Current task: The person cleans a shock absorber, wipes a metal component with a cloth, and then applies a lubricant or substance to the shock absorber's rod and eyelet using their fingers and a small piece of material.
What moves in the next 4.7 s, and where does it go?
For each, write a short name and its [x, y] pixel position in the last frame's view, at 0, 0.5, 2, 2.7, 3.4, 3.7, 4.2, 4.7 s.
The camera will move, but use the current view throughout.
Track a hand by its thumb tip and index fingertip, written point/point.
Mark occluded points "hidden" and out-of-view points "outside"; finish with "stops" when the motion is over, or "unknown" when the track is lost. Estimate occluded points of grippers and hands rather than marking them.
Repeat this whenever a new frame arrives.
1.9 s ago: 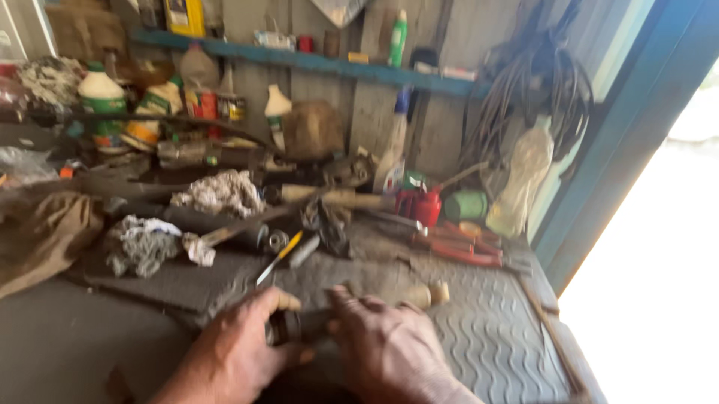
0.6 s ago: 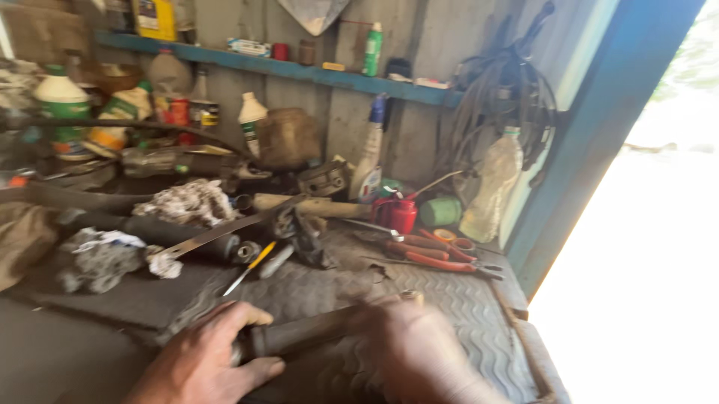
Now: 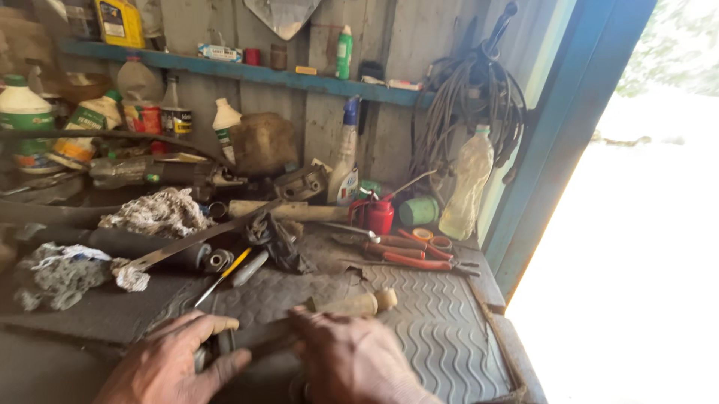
dusty tan shock absorber: [281, 333] [266, 321] [260, 325] [252, 313] [250, 320] [248, 318] [251, 317] [269, 311]
small folded piece of greenish sandpaper: hidden hidden [409, 256] [400, 251] stops
left hand: [244, 357]/[230, 324] [228, 323]/[218, 305] [257, 333]/[252, 319] [270, 323]/[265, 301] [247, 315]/[260, 303] [247, 315]/[269, 304] [274, 328]/[272, 299] [347, 293]/[332, 287]
right hand: [322, 344]/[308, 318] [319, 342]/[304, 307] [406, 271]/[406, 258] [400, 265]/[400, 257] [390, 273]/[392, 262] [390, 268]/[391, 256] [386, 267]/[383, 254] [390, 261]/[389, 253]

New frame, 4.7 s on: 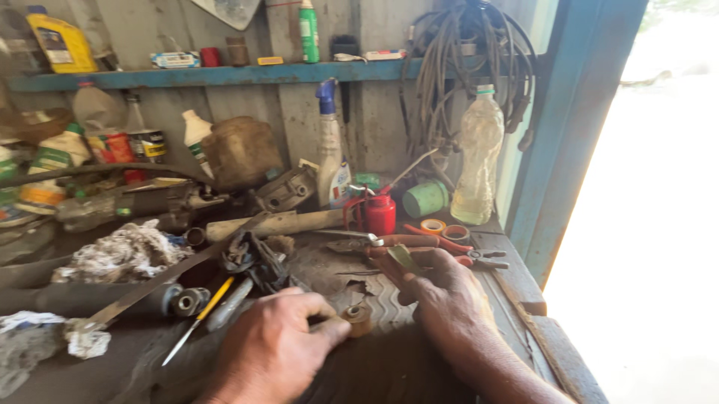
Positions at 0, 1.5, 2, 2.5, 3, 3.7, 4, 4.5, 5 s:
dusty tan shock absorber: [253, 365] [241, 357] [237, 366] [228, 365] [228, 368] [182, 367] [200, 368] [208, 371] [204, 373]
small folded piece of greenish sandpaper: [402, 259] [422, 250] [415, 253] [399, 263] [405, 239] [327, 307] [326, 311] [408, 258] [353, 302]
left hand: [349, 323]/[331, 315] [313, 350]/[315, 325] [328, 359]/[329, 315] [327, 359]/[342, 318] [324, 365]/[319, 323] [299, 311]/[304, 310] [293, 315]/[301, 288] [321, 359]/[305, 335] [305, 360]/[291, 345]
right hand: [397, 273]/[396, 260] [428, 264]/[419, 254] [417, 268]/[408, 261] [406, 281]/[393, 264] [413, 263]/[398, 238] [345, 317]/[342, 294] [350, 313]/[350, 285] [406, 270]/[402, 257] [339, 313]/[358, 305]

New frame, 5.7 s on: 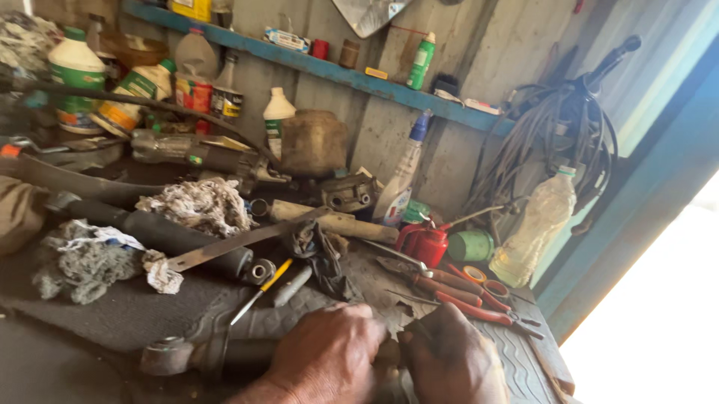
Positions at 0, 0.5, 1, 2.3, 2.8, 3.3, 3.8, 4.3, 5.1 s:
dusty tan shock absorber: [277, 357] [277, 356] [283, 361] [278, 355] [282, 358] [283, 362] [296, 357] [306, 355] [280, 356]
small folded piece of greenish sandpaper: [413, 332] [420, 337] [426, 342] hidden [427, 329] [427, 338] [512, 322] [471, 324] [420, 347]
left hand: [368, 357]/[365, 349] [374, 362]/[366, 353] [377, 370]/[367, 357] [374, 364]/[372, 352] [386, 368]/[372, 351] [385, 371]/[374, 349] [391, 379]/[378, 351] [399, 385]/[372, 344] [385, 372]/[365, 347]
right hand: [406, 333]/[426, 328] [412, 343]/[415, 338] [423, 340]/[436, 337] [422, 336]/[430, 331] [427, 330]/[442, 333] [427, 336]/[439, 341] [509, 320]/[501, 315] [478, 325]/[478, 315] [422, 352]/[424, 340]

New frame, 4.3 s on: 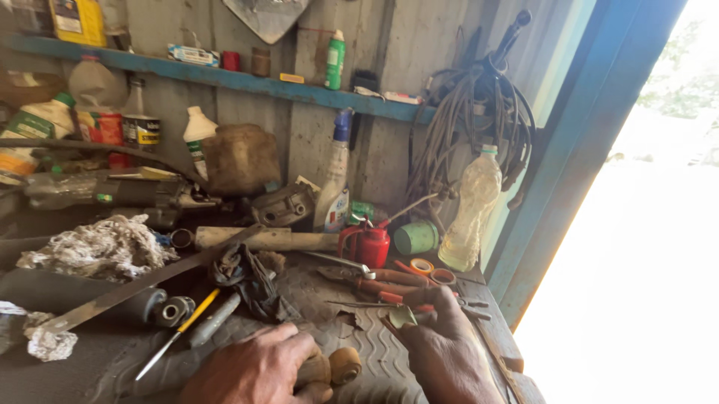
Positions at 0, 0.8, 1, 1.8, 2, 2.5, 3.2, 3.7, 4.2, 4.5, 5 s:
dusty tan shock absorber: [219, 391] [188, 398] [189, 400] [183, 403] outside [183, 401] [178, 403] [176, 398] outside outside outside
small folded piece of greenish sandpaper: [401, 316] [361, 349] [367, 353] [361, 369] [360, 368] [358, 365] [350, 343] [341, 342] [347, 358] [349, 355] [338, 333]
left hand: [326, 399]/[300, 360] [309, 389]/[289, 365] [309, 388]/[290, 368] [309, 394]/[290, 377] [309, 400]/[289, 379] [309, 394]/[292, 372] [290, 379]/[288, 365] [284, 381]/[286, 368] [305, 390]/[300, 375] [298, 382]/[291, 372] [293, 377]/[286, 371]
right hand: [407, 316]/[408, 305] [362, 355]/[366, 341] [369, 361]/[367, 341] [379, 383]/[371, 359] [380, 386]/[370, 363] [377, 381]/[360, 353] [362, 367]/[353, 336] [347, 369]/[335, 341] [341, 370]/[323, 323] [350, 376]/[334, 338] [344, 384]/[332, 338]

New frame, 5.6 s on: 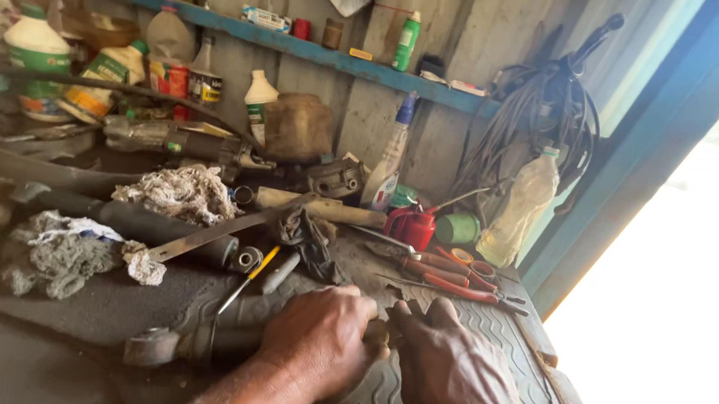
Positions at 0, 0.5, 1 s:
small folded piece of greenish sandpaper: [407, 311] [409, 321] [411, 329]
right hand: [406, 346]/[393, 318] [419, 353]/[411, 317] [416, 348]/[408, 318]

